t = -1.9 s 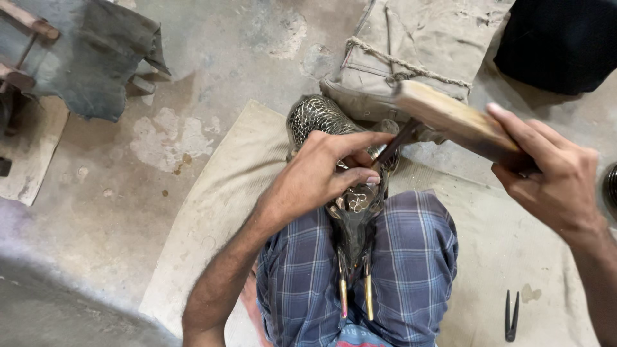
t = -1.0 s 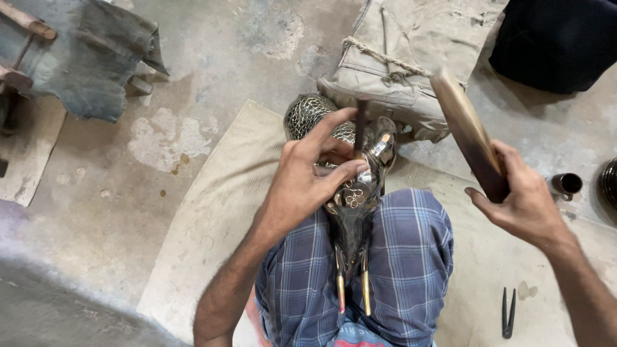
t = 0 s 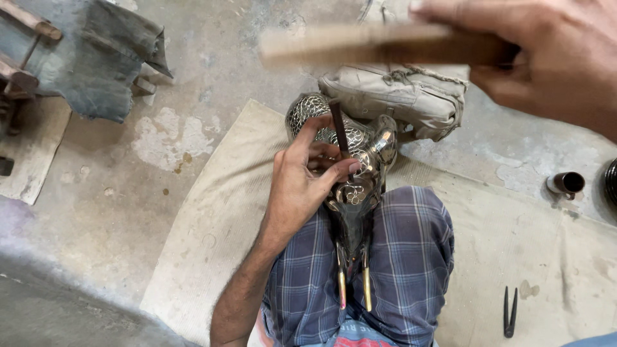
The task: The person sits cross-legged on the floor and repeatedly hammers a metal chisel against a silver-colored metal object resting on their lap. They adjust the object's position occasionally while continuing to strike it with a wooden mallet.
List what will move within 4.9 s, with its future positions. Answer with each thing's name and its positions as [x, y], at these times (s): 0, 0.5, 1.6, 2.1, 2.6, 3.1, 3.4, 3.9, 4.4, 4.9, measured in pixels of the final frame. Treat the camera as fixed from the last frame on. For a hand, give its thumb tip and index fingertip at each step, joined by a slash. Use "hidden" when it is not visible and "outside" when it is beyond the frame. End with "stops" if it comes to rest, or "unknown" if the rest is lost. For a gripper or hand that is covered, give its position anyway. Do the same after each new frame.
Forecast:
wooden mallet: [390, 46] [369, 62] [380, 68] [374, 64] [396, 60] [454, 59] [512, 61] [550, 103] [554, 192] [483, 197]
dark metal chisel: [341, 135] [334, 149] [330, 142] [335, 136] [345, 134] [367, 129] [378, 132] [395, 148] [415, 180] [417, 193]
left hand: [356, 163]/[337, 121] [356, 165]/[332, 134] [357, 161]/[332, 136] [359, 160]/[334, 127] [359, 159]/[344, 123] [370, 165]/[364, 116] [373, 170]/[377, 118] [379, 179]/[397, 133] [377, 198]/[416, 172] [382, 191]/[425, 181]
right hand: [477, 72]/[430, 19] [469, 72]/[418, 25] [462, 55]/[395, 18] [455, 63]/[399, 17] [481, 68]/[420, 28] [512, 97]/[484, 35] [502, 133]/[505, 70] [503, 168]/[526, 129] [502, 199]/[554, 179] [478, 205]/[499, 184]

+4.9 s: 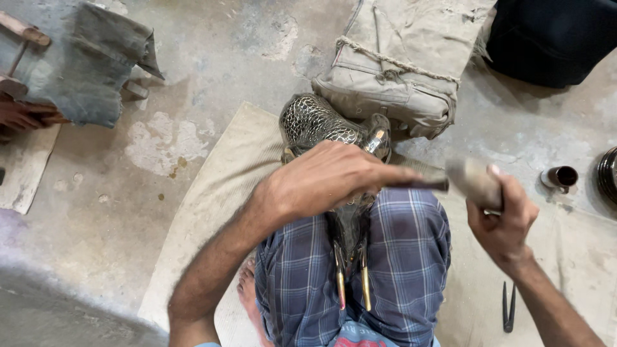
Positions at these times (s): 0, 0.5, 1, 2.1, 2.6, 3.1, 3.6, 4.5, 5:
wooden mallet: [477, 185] [503, 83] [424, 48] [396, 50] [379, 24] [408, 40] [489, 58] [507, 179] [498, 179]
dark metal chisel: [413, 183] [349, 135] [348, 138] [337, 132] [338, 135] [345, 135] [369, 137] [419, 179] [419, 168]
left hand: [378, 183]/[420, 171] [360, 165]/[348, 121] [361, 163]/[346, 122] [358, 156]/[337, 128] [361, 158]/[340, 128] [362, 160]/[344, 126] [372, 168]/[367, 126] [388, 194]/[425, 167] [391, 188]/[430, 156]
right hand: [473, 193]/[492, 171] [482, 156]/[498, 99] [488, 76]/[449, 25] [478, 71]/[436, 22] [472, 69]/[445, 41] [474, 72]/[445, 31] [497, 109]/[476, 52] [495, 191]/[522, 169] [474, 207]/[494, 193]

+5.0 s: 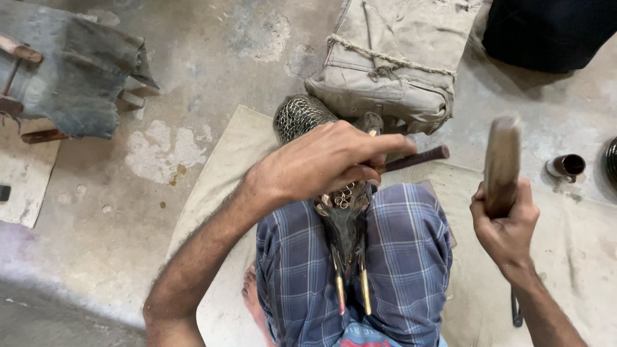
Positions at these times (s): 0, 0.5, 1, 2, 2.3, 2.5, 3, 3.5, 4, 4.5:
wooden mallet: [502, 166] [518, 191] [544, 211] [515, 218] [558, 223] [511, 191] [476, 191] [484, 135] [478, 98] [430, 48]
dark metal chisel: [411, 161] [415, 190] [414, 183] [408, 195] [412, 177] [411, 181] [407, 179] [371, 135] [376, 134] [348, 135]
left hand: [382, 182]/[422, 147] [382, 193]/[422, 178] [382, 193]/[423, 172] [375, 192]/[415, 182] [375, 188]/[413, 167] [376, 191]/[415, 166] [374, 186]/[410, 163] [366, 170]/[370, 123] [365, 170]/[373, 124] [355, 167]/[349, 127]
right hand: [476, 195]/[497, 180] [471, 209]/[503, 198] [486, 213]/[503, 202] [476, 210]/[505, 198] [479, 213]/[503, 203] [490, 211]/[508, 194] [477, 211]/[494, 199] [474, 190]/[498, 147] [519, 145]/[515, 84] [501, 102]/[461, 36]

